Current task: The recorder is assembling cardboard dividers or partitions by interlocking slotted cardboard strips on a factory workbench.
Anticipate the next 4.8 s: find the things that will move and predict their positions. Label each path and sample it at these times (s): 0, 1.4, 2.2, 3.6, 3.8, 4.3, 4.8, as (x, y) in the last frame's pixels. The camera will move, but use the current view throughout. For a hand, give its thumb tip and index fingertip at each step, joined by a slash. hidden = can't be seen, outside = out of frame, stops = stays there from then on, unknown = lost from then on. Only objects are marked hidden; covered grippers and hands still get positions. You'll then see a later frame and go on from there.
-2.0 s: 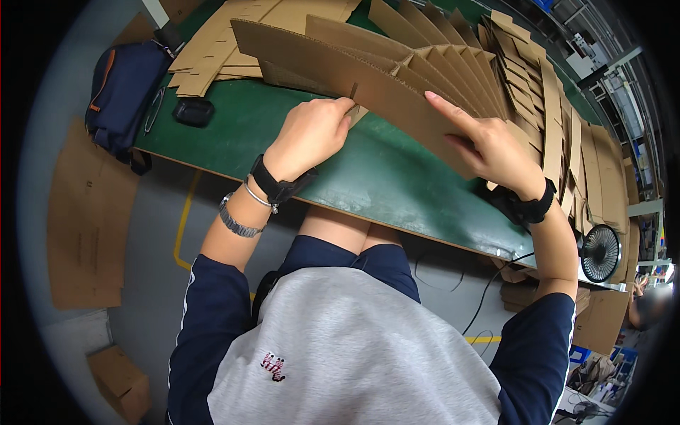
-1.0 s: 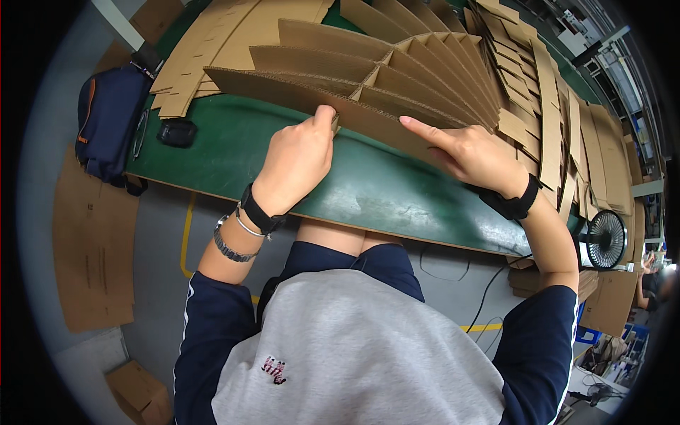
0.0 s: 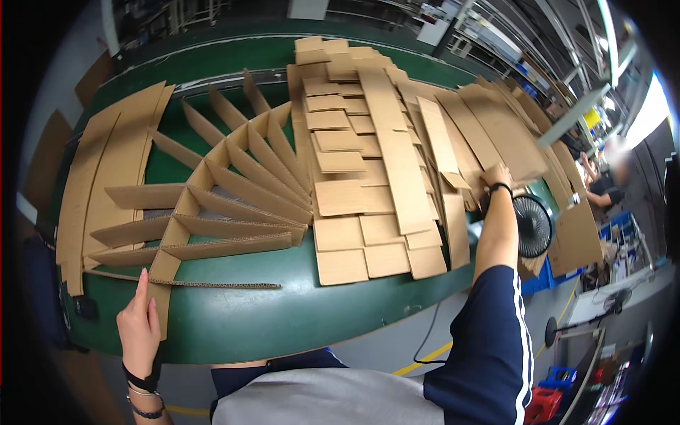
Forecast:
assembled cardboard divider: (207, 170) (193, 188) (195, 195) (118, 149) (206, 84) (378, 142) (393, 148)
single-slot cardboard strip: (170, 283) (156, 252) (164, 272) hidden hidden hidden hidden
single-slot cardboard strip: hidden (140, 292) (163, 301) (228, 164) hidden hidden hidden
left hand: (147, 303)/(141, 267) (167, 306)/(160, 305) (171, 314)/(158, 301) unknown
right hand: (485, 173)/(496, 166) (243, 302)/(194, 293) (262, 309)/(218, 298) (223, 147)/(226, 133) (276, 131)/(269, 128) (420, 193)/(410, 191) (435, 192)/(433, 180)

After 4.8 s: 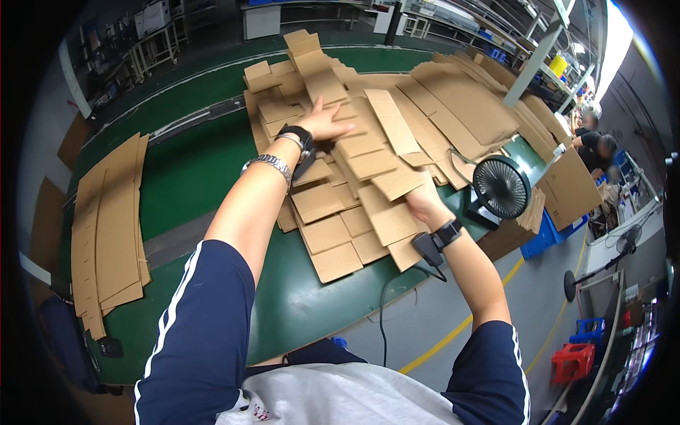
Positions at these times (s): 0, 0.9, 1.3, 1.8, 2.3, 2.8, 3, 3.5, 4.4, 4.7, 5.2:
assembled cardboard divider: (356, 143) (271, 160) stops
long multi-slot cardboard strip: (90, 234) (90, 234) (90, 234) (87, 248) (87, 240) (148, 167) (200, 200) (163, 237) (109, 234) (111, 230) (92, 259)
bundle of cardboard strips: hidden hidden hidden hidden (440, 95) (431, 31) (397, 86) (286, 181) (263, 166) (259, 190) (259, 190)
single-slot cardboard strip: hidden hidden hidden hidden hidden hidden hidden hidden hidden (323, 112) (243, 167)
left hand: (357, 122)/(336, 100) (110, 254)/(96, 258) (103, 264)/(88, 273) (96, 268)/(81, 275) (83, 256)/(78, 254) (127, 195)/(124, 177) (163, 243)/(162, 216) (138, 275)/(137, 248) (98, 260)/(95, 248) (118, 245)/(106, 242) (135, 292)/(136, 267)
right hand: (395, 175)/(392, 164) (466, 138)/(475, 123) (484, 129)/(497, 117) (481, 134)/(497, 119) (478, 127)/(488, 117) (457, 70)/(465, 70) (431, 114)/(434, 120) (361, 208)/(369, 196) (354, 207)/(366, 174) (366, 189)/(383, 159) (298, 236)/(283, 220)

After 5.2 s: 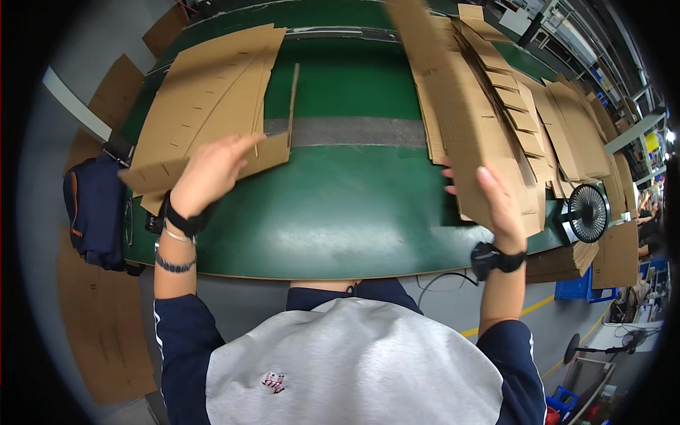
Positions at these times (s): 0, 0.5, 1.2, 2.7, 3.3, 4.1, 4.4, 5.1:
long multi-slot cardboard strip: (218, 165) (251, 170) (275, 177) (278, 176) (272, 177) (271, 171) stops
single-slot cardboard strip: (446, 90) (385, 86) (387, 96) (389, 118) stops
left hand: (239, 164)/(256, 138) (310, 122)/(318, 111) (355, 118)/(359, 111) (358, 124)/(391, 91) (359, 124)/(390, 90) (352, 113)/(368, 83) (358, 121)/(365, 113) (358, 119)/(373, 112)
right hand: (478, 170)/(457, 152) (423, 141)/(404, 144) (432, 154)/(425, 116) (429, 180)/(419, 137) (430, 171)/(425, 135) (432, 178)/(425, 132) (421, 183)/(410, 138) (427, 182)/(415, 140)

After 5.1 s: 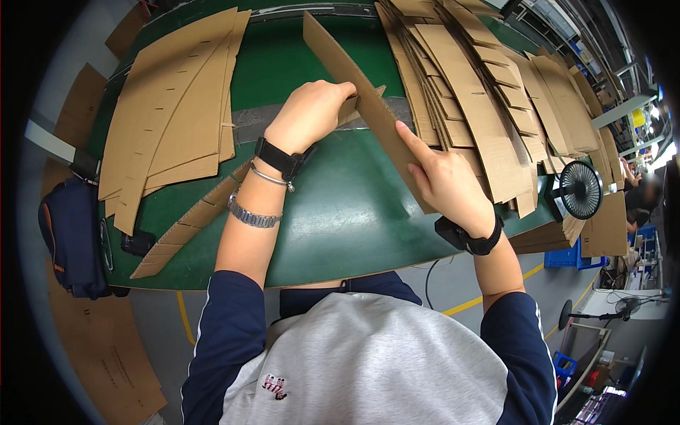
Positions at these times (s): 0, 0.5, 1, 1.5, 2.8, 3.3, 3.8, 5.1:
long multi-slot cardboard strip: (246, 170) (247, 170) (251, 172) (247, 167) (236, 175) (236, 176) (237, 175) (255, 153)
single-slot cardboard strip: (367, 98) (367, 97) (366, 103) (356, 101) (283, 61) (279, 63) hidden (360, 101)
single-slot cardboard strip: hidden hidden hidden hidden (350, 90) (338, 85) (340, 97) (336, 119)
left hand: (335, 102)/(352, 93) (341, 102)/(351, 96) (348, 102)/(347, 99) (343, 95)/(341, 96) (316, 107)/(314, 104) (319, 110)/(320, 104) (319, 110)/(321, 107) (284, 127)/(277, 130)
right hand: (418, 167)/(403, 122) (413, 169)/(401, 121) (377, 115)/(375, 92) (375, 108)/(362, 79) (397, 109)/(374, 70) (384, 106)/(360, 70) (375, 120)/(352, 89) (542, 134)/(551, 139)

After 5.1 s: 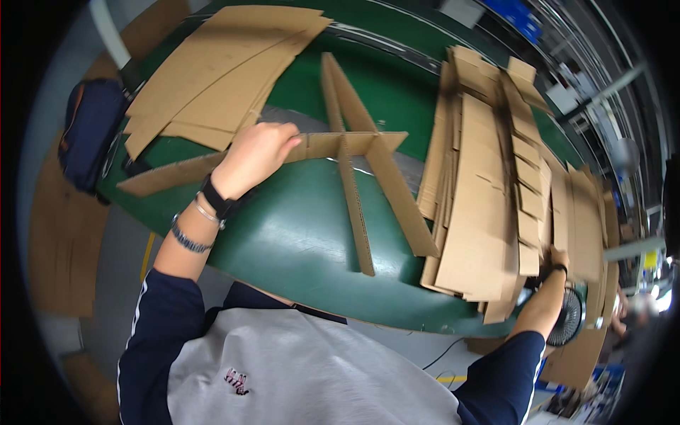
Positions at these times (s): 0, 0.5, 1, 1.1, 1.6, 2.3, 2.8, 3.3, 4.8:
long multi-slot cardboard strip: (260, 151) (260, 149) (232, 165) (237, 164) (242, 166) (239, 167) (247, 165) (306, 147) (275, 134)
single-slot cardboard strip: (374, 147) (384, 140) (373, 126) (371, 122) (359, 103) (376, 128) (381, 131) (379, 133) (402, 102)
single-slot cardboard strip: (345, 154) (358, 146) (350, 138) (306, 89) (326, 106) (354, 133) (359, 140) (351, 138) (377, 108)
single-slot cardboard strip: hidden (563, 206) (411, 108) (337, 110) (327, 117) (324, 139) (329, 150) (318, 146) (355, 115)
left hand: (295, 140)/(289, 140) (311, 128)/(307, 127) (310, 133)/(310, 129) (317, 133)/(315, 131) (312, 134)/(315, 133) (310, 138)/(317, 130) (316, 141)/(334, 121) (303, 140)/(322, 118) (341, 109)/(351, 93)
right hand: (549, 246)/(556, 254) (568, 245)/(579, 245) (455, 190)/(468, 133) (401, 207)/(401, 149) (394, 210)/(384, 155) (378, 217)/(365, 171) (378, 232)/(371, 186) (554, 239)/(562, 239) (580, 203)/(595, 222)

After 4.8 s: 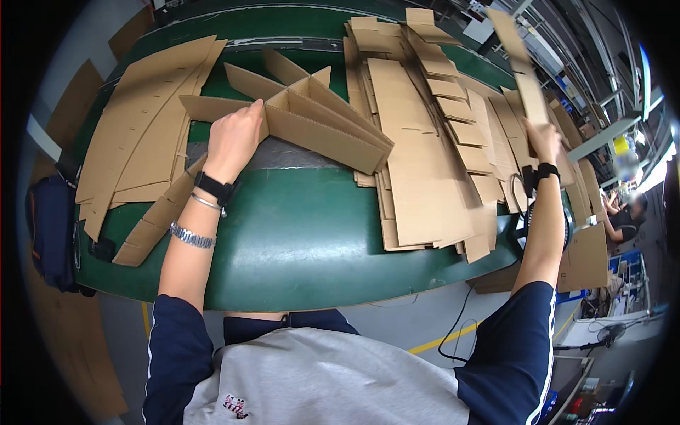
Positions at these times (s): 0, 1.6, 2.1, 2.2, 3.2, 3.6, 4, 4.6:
long multi-slot cardboard strip: (207, 165) (182, 211) (180, 215) (180, 215) (205, 196) (202, 195) (210, 194) (210, 197)
single-slot cardboard strip: (310, 90) hidden (283, 102) (283, 104) (285, 102) (280, 105) stops
single-slot cardboard strip: (289, 104) (203, 120) (270, 119) stops
single-slot cardboard strip: (271, 119) hidden hidden hidden (258, 136) (256, 140) (263, 135) (262, 139)
single-slot cardboard strip: hidden (240, 111) (238, 139) (238, 146) (244, 154) (238, 155) (249, 154) (251, 158)
bundle of cardboard strips: (523, 72) (408, 132) stops
left hand: (257, 118)/(261, 100) (227, 158)/(231, 144) (227, 162)/(233, 148) (228, 164)/(234, 150) (231, 171)/(240, 123) (228, 169)/(229, 116) (238, 170)/(240, 148) (238, 175)/(246, 126)
right hand: (524, 119)/(547, 131) (302, 185)/(338, 132) (313, 194)/(299, 154) (313, 193)/(300, 154) (327, 197)/(304, 163) (317, 204)/(295, 169) (336, 199)/(318, 163) (334, 199)/(321, 166)

